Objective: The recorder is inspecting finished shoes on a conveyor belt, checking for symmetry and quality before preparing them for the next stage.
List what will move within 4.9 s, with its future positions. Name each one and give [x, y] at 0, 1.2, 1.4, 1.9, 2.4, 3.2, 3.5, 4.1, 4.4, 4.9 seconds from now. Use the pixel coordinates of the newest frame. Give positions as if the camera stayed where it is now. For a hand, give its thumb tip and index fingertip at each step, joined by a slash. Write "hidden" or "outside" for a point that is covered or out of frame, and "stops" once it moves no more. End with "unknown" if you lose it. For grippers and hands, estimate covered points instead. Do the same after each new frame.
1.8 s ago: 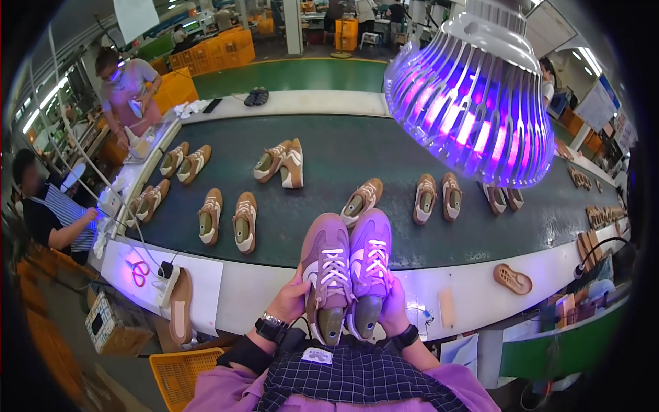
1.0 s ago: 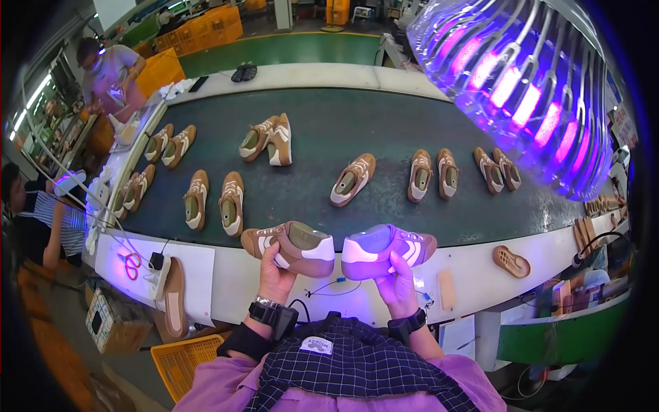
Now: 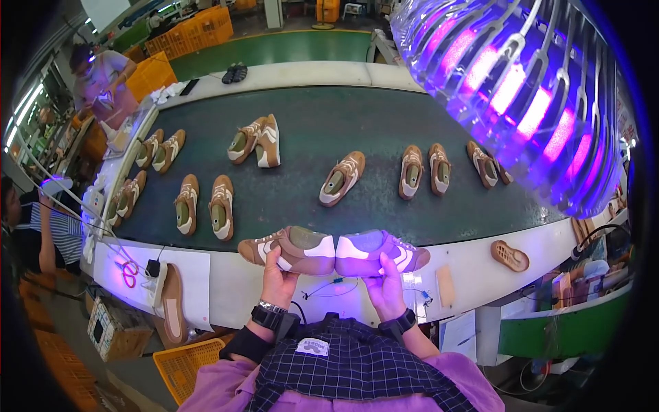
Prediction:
brown sneaker with white stripes: [288, 251] [247, 204] [254, 205] stops
brown sneaker with white stripes: [381, 254] [359, 256] [348, 225] [304, 143] stops
brown sneaker with white stripes: [342, 178] [342, 178] [342, 178] [343, 174] [348, 166] [334, 134] stops
brown sneaker with white stripes: [411, 171] [411, 171] [411, 171] [411, 171] [411, 171] [409, 169] [377, 143] [367, 137] stops
brown sneaker with white stripes: [439, 169] [439, 169] [439, 169] [439, 169] [439, 169] [439, 169] [439, 169] [439, 168] [426, 160] [393, 133]
left hand: [277, 246]/[283, 238] [257, 217]/[235, 213] [266, 226]/[247, 216] [264, 228]/[245, 216] [262, 230]/[242, 218] [262, 230]/[242, 218] [258, 231]/[240, 219] [256, 232]/[239, 221] [254, 234]/[237, 222] [259, 231]/[243, 220]
right hand: [385, 255]/[378, 248] [381, 258]/[353, 260] [369, 223]/[345, 224] [326, 187]/[354, 172] [345, 170]/[348, 169] [407, 178]/[414, 178] [385, 148]/[390, 146] [437, 179]/[447, 183] [425, 171]/[431, 171] [405, 162]/[416, 158]

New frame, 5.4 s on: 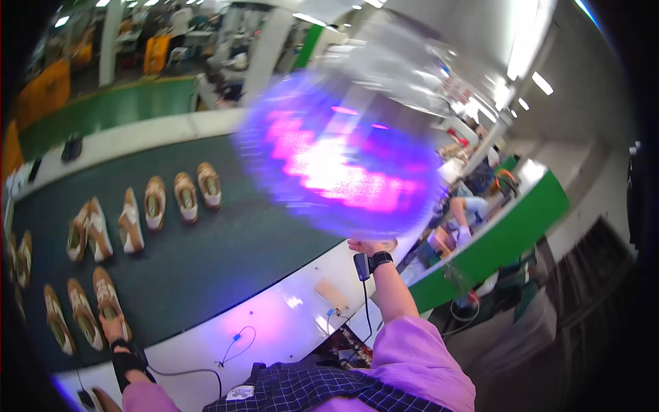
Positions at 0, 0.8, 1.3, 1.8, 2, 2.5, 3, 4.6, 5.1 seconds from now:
brown sneaker with white stripes: [307, 184] [307, 184] [305, 184] [258, 178] [237, 171] stops
brown sneaker with white stripes: [326, 174] [326, 174] [326, 174] [326, 174] [326, 174] [325, 178] [321, 177] [256, 183] [256, 183]
black elastic loop with blue binder clip: [238, 340] [238, 340] [238, 340] [238, 340] [238, 340] [238, 340] [238, 340] [252, 323] [247, 318]
left hand: [119, 316]/[100, 311] [216, 288]/[180, 277] [237, 296]/[193, 281] [236, 299]/[192, 285] unknown
right hand: [352, 229]/[351, 232] [330, 200]/[332, 202] [312, 196]/[321, 190] [267, 187]/[268, 181] [240, 185]/[244, 183] [335, 186]/[344, 184] [322, 185]/[327, 181] [489, 212]/[468, 201] [481, 293]/[451, 292]

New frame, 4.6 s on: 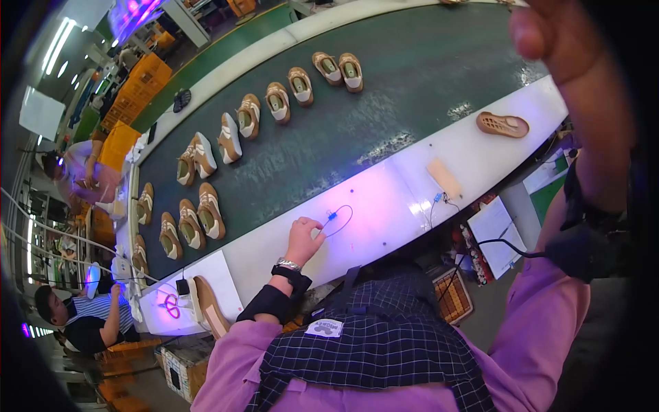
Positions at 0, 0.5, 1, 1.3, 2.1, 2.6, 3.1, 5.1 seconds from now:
black elastic loop with blue binder clip: [334, 218] [333, 215] [296, 256] [286, 250] [282, 256] [274, 236] [250, 289] [283, 293]
left hand: [320, 234]/[317, 228] [318, 232]/[316, 230] [282, 229]/[291, 233] [266, 226]/[276, 230] [263, 218]/[266, 219] [287, 238]/[298, 206] [273, 222]/[222, 151] [394, 260]/[401, 250]
right hand: [609, 85]/[575, 57] [583, 235]/[524, 205] [319, 245]/[310, 221] [297, 252]/[289, 238] [291, 242]/[292, 249] [279, 248]/[282, 256] [277, 314]/[271, 310] [278, 287]/[276, 281]

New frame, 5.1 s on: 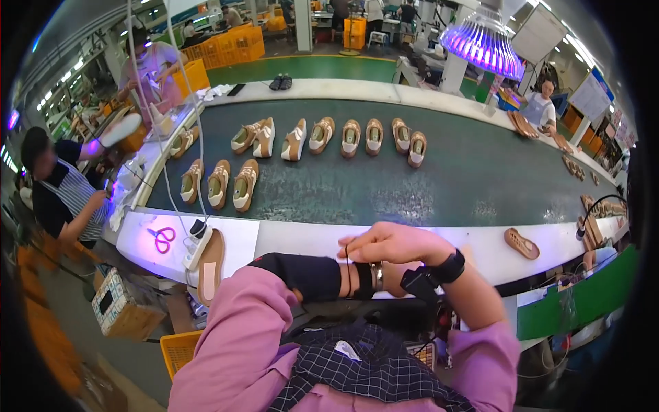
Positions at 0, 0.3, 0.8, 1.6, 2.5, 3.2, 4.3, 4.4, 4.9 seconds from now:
black elastic loop with blue binder clip: [348, 270] [345, 282] [336, 253] [287, 231] [346, 266] [248, 232] [204, 274] [194, 275] [219, 283]
left hand: [428, 287]/[434, 282] [431, 348]/[437, 343] [456, 145]/[460, 150] [371, 98]/[375, 103] [545, 91]/[562, 110] [479, 122]/[478, 131] [390, 181]/[390, 181] [388, 159]/[385, 159] [447, 149]/[441, 153]
right hand: [357, 259]/[344, 258] [352, 266]/[330, 258] [362, 269]/[353, 269] [330, 333]/[319, 326] [314, 269]/[292, 266] [333, 303]/[334, 293] [347, 386]/[311, 374] [344, 358]/[315, 351] [270, 279]/[258, 268]

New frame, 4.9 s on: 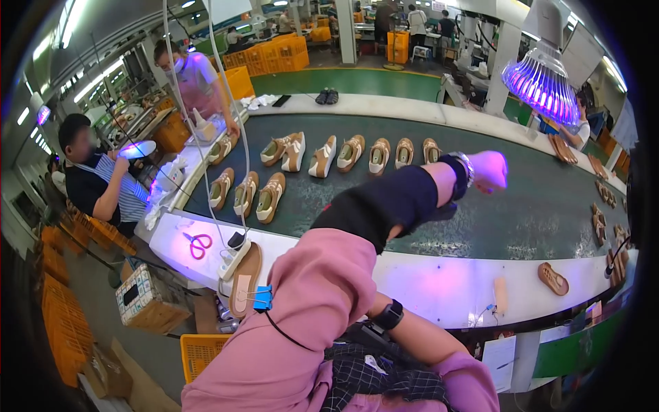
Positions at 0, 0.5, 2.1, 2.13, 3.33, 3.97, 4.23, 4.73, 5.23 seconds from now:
black elastic loop with blue binder clip: [264, 301] [281, 305] [243, 308] [244, 308] [257, 322] [282, 340] [258, 357] [213, 402] [285, 385]
left hand: [500, 186]/[494, 189] [536, 248]/[534, 250] [432, 249]/[435, 249] [434, 251]/[436, 251] [417, 222]/[419, 223] [401, 227]/[403, 227] [398, 226]/[399, 226] [413, 253]/[415, 253] [411, 220]/[410, 219]
right hand: [316, 303]/[306, 290] [277, 283]/[251, 271] [273, 336]/[243, 296] [252, 338]/[226, 305] [270, 335]/[262, 324] [270, 359]/[254, 332] [285, 369]/[262, 364] outside/[206, 398] [294, 386]/[259, 374]

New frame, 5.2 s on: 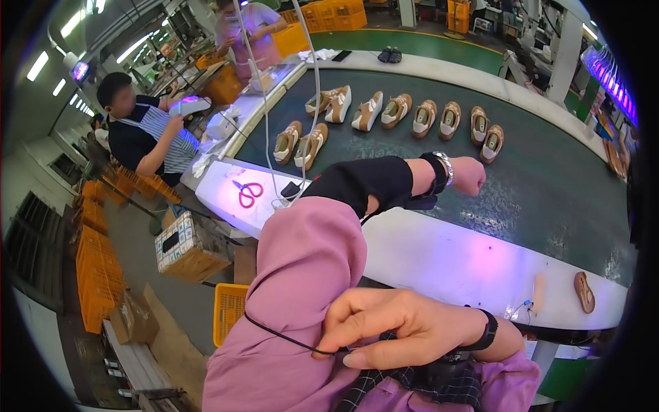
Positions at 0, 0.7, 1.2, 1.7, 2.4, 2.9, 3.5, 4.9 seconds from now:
black elastic loop with blue binder clip: [327, 351] [324, 349] [322, 349] [337, 352] [338, 363] [309, 331] stops
right hand: [356, 361]/[321, 346] [347, 368]/[334, 333] [354, 357]/[339, 329] [365, 356]/[365, 335] [374, 369]/[373, 349] [517, 270]/[513, 260] [517, 341]/[517, 341] [512, 310]/[514, 309]

